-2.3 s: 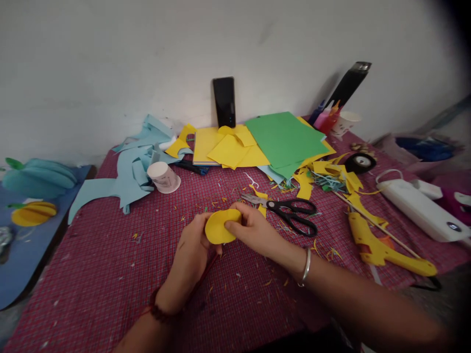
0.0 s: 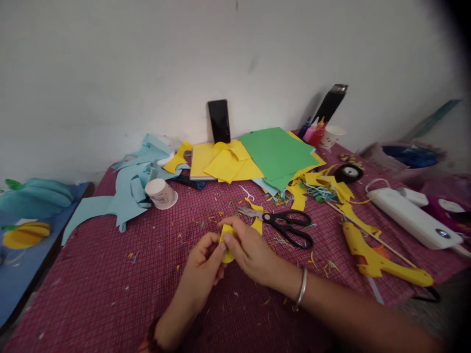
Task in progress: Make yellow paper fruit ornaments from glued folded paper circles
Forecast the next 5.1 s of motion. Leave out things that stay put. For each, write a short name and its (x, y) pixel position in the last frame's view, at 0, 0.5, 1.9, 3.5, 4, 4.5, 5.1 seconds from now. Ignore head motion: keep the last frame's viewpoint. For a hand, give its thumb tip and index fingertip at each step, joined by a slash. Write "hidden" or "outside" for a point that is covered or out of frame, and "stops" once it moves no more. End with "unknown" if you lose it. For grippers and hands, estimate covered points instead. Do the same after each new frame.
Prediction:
yellow paper circles: (227, 243) (223, 257) (176, 223) (197, 224) (189, 229) (151, 235) (174, 252)
large yellow paper sheet: (224, 168) (224, 168) (220, 165) (215, 240) (202, 250) (161, 251) (190, 254)
small folded yellow paper sheet: (238, 151) (238, 151) (238, 151) (266, 107) (274, 208) (271, 268) (269, 266)
left hand: (228, 241)/(225, 252) (220, 239)/(217, 264) (181, 222)/(180, 227) (205, 227)/(204, 237) (194, 228)/(191, 221) (157, 235)/(154, 228) (179, 249)/(179, 260)
right hand: (225, 234)/(219, 227) (223, 236)/(230, 249) (229, 180)/(222, 174) (280, 102)/(278, 103) (287, 214)/(284, 201) (293, 276)/(263, 284) (221, 144)/(224, 139)

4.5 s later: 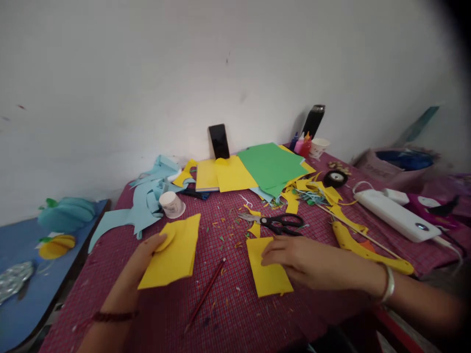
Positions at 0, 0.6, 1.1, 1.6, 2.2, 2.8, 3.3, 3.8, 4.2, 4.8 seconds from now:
yellow paper circles: (166, 238) (185, 254) (181, 254) (207, 246) (229, 238) (225, 239) (225, 239) (235, 237) (228, 235) (236, 233)
yellow paper circles: (222, 162) (220, 162) (214, 175) (258, 238) (255, 228) (257, 210) (253, 212) (253, 233) (233, 234) (244, 227)
large yellow paper sheet: (174, 253) (197, 255) (190, 269) (185, 268) stops
left hand: (170, 239)/(168, 233) (188, 251)/(188, 261) (189, 250)/(182, 261) (215, 246)/(206, 240) (227, 244)/(235, 234) (223, 235)/(227, 237) (228, 238)/(224, 246) (239, 240)/(238, 241) (229, 236)/(231, 233) (233, 245)/(232, 226)
right hand: (284, 266)/(260, 274) (222, 161)/(224, 157) (216, 177)/(218, 176) (262, 229)/(254, 237) (255, 230)/(249, 224) (271, 222)/(271, 227) (259, 220)/(261, 218) (256, 231)/(259, 228) (240, 234)/(241, 234) (244, 229)/(246, 227)

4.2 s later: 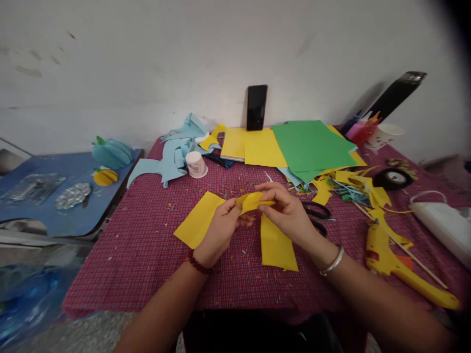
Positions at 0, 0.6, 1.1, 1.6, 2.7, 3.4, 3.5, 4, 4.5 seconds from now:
yellow paper circles: (246, 203) (254, 204) (256, 209) (252, 204) (252, 206) (248, 207) (251, 209) (258, 210) (253, 208)
yellow paper circles: (257, 201) (262, 200) (261, 208) (253, 202) (254, 206) (268, 198) (260, 202) (264, 200) (255, 206)
left hand: (247, 204)/(249, 202) (249, 214)/(251, 197) (256, 223)/(257, 201) (253, 206)/(250, 199) (251, 209)/(248, 196) (253, 209)/(245, 205) (258, 212)/(251, 206) (262, 213)/(259, 204) (250, 203)/(255, 200)
right hand: (260, 205)/(262, 205) (265, 202)/(267, 201) (261, 211)/(264, 210) (281, 184)/(271, 189) (257, 214)/(258, 188) (267, 203)/(268, 200) (264, 208)/(264, 209) (271, 201)/(278, 204) (260, 212)/(259, 214)

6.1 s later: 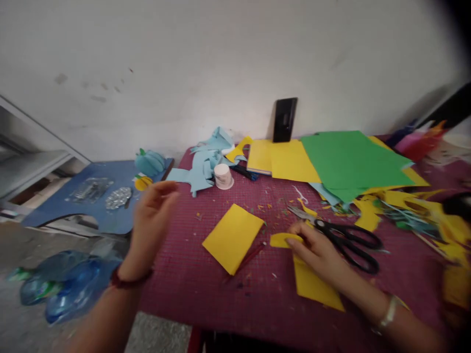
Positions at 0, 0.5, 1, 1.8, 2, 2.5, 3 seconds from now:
yellow paper circles: (284, 240) (283, 238) (282, 237) (317, 260) stops
yellow paper circles: (286, 239) (285, 238) (284, 237) (293, 241) (295, 242) (305, 246) hidden
yellow paper fruit ornament: (143, 182) (158, 176) (173, 170) (258, 206) (258, 209) (258, 218) (267, 228)

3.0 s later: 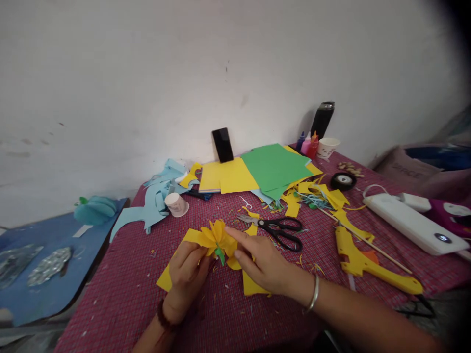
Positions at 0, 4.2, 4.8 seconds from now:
yellow paper circles: (234, 262) (234, 262) (239, 249)
yellow paper fruit ornament: (219, 241) (59, 270) (64, 272)
left hand: (207, 250)/(210, 254) (43, 275)/(48, 276) (236, 255)/(239, 224)
right hand: (237, 251)/(224, 230) (238, 239)/(231, 234) (245, 224)/(236, 222)

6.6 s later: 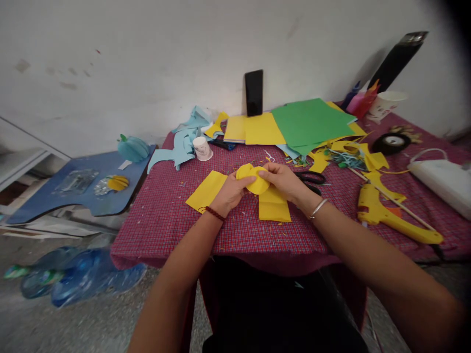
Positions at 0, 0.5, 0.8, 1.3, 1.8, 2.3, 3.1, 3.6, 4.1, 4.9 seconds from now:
yellow paper circles: (245, 174) (245, 172) (246, 173) (246, 177) (243, 171) (244, 165) (240, 163) (232, 161) (238, 157) (247, 163)
yellow paper circles: (258, 180) (264, 171) (265, 171) (265, 170) (265, 171) (273, 161) (263, 170) (262, 183) (263, 168) (266, 166)
left hand: (258, 177)/(254, 171) (243, 161)/(254, 166) (235, 160)/(252, 165) (232, 160)/(250, 161) (225, 157)/(247, 163) (244, 167)/(245, 163) (253, 171)/(248, 158) (231, 162)/(224, 154) (247, 168)/(248, 163) (246, 171)/(249, 165)
right hand: (257, 172)/(264, 177) (264, 163)/(271, 168) (264, 163)/(272, 169) (266, 162)/(273, 168) (266, 163)/(272, 168) (277, 153)/(279, 160) (263, 163)/(268, 168) (257, 175)/(268, 177) (263, 166)/(264, 169) (268, 168)/(264, 171)

